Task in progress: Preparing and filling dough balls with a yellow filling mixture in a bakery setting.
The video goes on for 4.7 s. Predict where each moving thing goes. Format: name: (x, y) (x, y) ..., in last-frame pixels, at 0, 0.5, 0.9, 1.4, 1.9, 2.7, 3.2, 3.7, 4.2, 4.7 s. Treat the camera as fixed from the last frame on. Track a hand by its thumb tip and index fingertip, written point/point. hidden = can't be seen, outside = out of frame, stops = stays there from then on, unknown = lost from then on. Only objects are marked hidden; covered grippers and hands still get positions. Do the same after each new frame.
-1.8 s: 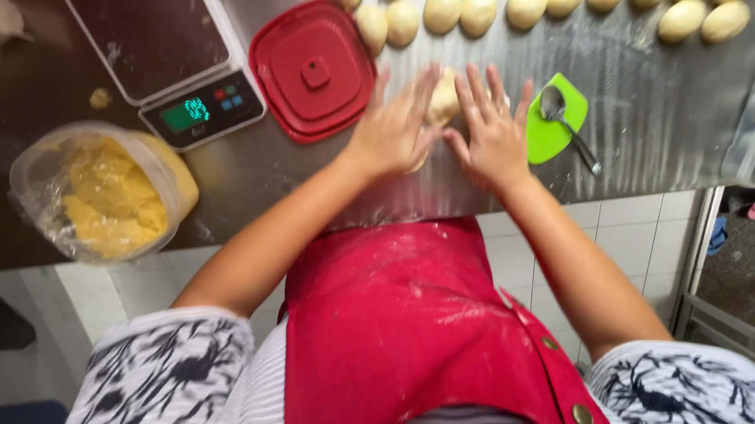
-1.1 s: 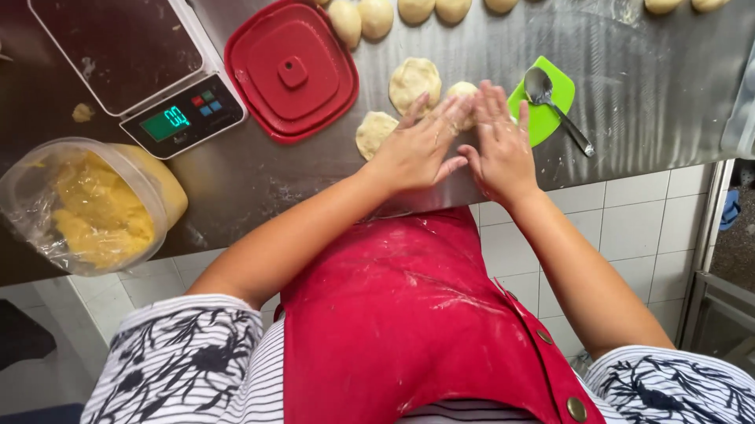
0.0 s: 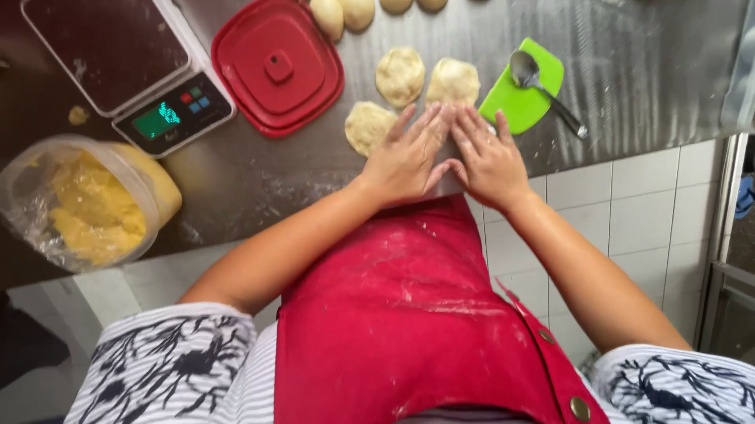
metal spoon: (546, 93) (546, 93) (500, 111) (381, 92) outside (62, 209) (326, 157) (431, 149) (456, 141) (457, 136)
left hand: (444, 160)/(438, 111) (418, 148)/(417, 94) (350, 185)/(327, 138) (329, 215)/(307, 174) (140, 248)/(3, 255) (124, 261)/outside (339, 240)/(303, 179) (413, 193)/(414, 133) (409, 193)/(411, 145) (418, 191)/(412, 132)
right hand: (446, 160)/(451, 116) (449, 152)/(455, 103) (518, 139)/(535, 124) (462, 99)/(454, 98) (87, 184)/(73, 177) (119, 156)/(118, 162) (387, 150)/(391, 155) (471, 152)/(469, 155) (492, 144)/(490, 147) (498, 144)/(491, 144)

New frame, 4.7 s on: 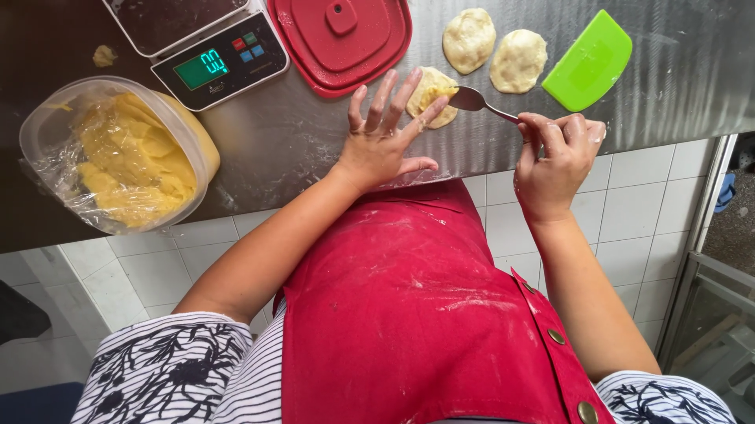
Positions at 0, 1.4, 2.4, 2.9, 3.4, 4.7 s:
metal spoon: (493, 110) (315, 100) (173, 114) stops
pale dough piece: (432, 98) (432, 98) (442, 110) (449, 109) (453, 108) (447, 127)
left hand: (438, 167)/(442, 105) (335, 198)/(314, 147) (423, 119)/(418, 66) (436, 131)/(411, 71) (436, 88)/(477, 44) (452, 138)/(461, 69)
right hand: (528, 123)/(523, 122) (374, 93)/(372, 93) (463, 118)/(473, 113) (456, 127)/(464, 113) (462, 129)/(463, 120) (456, 128)/(459, 119)

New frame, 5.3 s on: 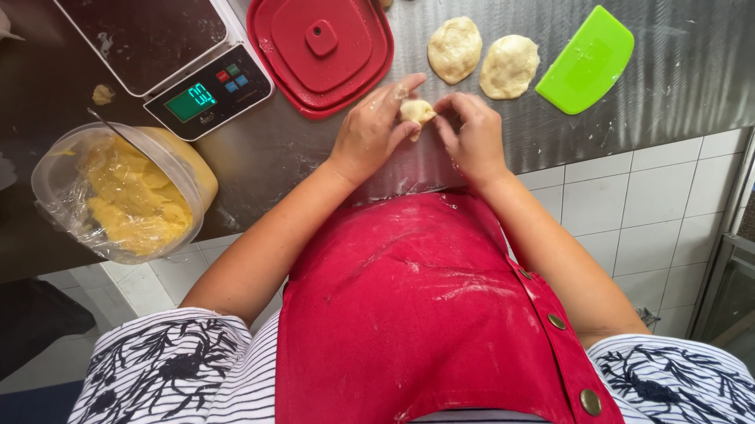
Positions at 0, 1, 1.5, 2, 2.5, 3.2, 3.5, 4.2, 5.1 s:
pale dough piece: (416, 113) (414, 122) (418, 132) (421, 128) (423, 128) (422, 131) (428, 154) (612, 208) outside
left hand: (419, 127)/(421, 71) (407, 121)/(417, 79) (420, 143)/(427, 106) (422, 139)/(422, 99) (417, 136)/(425, 106) (391, 106)/(381, 79) (423, 121)/(432, 99) (576, 209)/(599, 119) (751, 215)/(753, 139)
right hand: (437, 120)/(439, 109) (426, 135)/(427, 117) (433, 129)/(433, 119) (430, 139)/(429, 133) (428, 140)/(431, 127) (428, 131)/(434, 126) (430, 166)/(439, 147) (598, 223)/(645, 189) (742, 218)/outside

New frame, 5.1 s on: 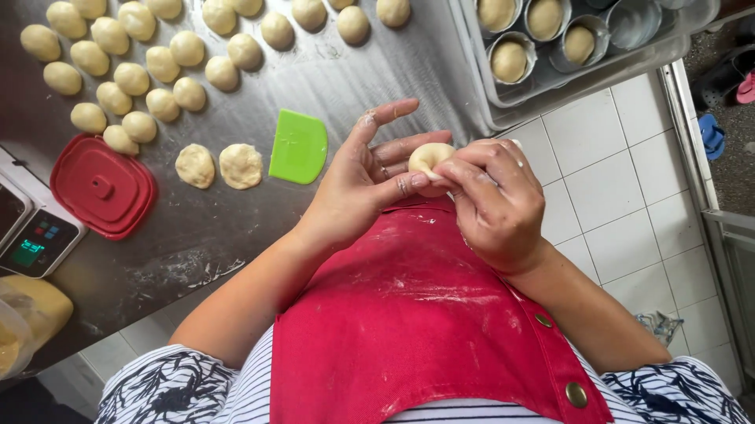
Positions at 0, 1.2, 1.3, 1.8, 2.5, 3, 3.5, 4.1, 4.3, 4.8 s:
pale dough piece: (433, 166) (469, 165) (473, 167) (482, 189) (484, 183) (490, 192) (487, 186) (484, 174) (476, 112) (472, 40)
left hand: (424, 176)/(415, 101) (457, 173)/(448, 106) (457, 173)/(450, 110) (454, 191)/(461, 122) (456, 182)/(469, 127) (460, 194)/(468, 128) (459, 180)/(472, 127) (463, 178)/(463, 125) (466, 113)/(450, 63) (457, 41)/outside
right hand: (446, 174)/(445, 164) (466, 188)/(481, 159) (472, 181)/(481, 168) (479, 218)/(506, 172) (482, 203)/(499, 176) (493, 212)/(525, 175) (509, 195)/(519, 175) (495, 183)/(507, 179) (515, 175)/(550, 137) (537, 137)/(546, 120)

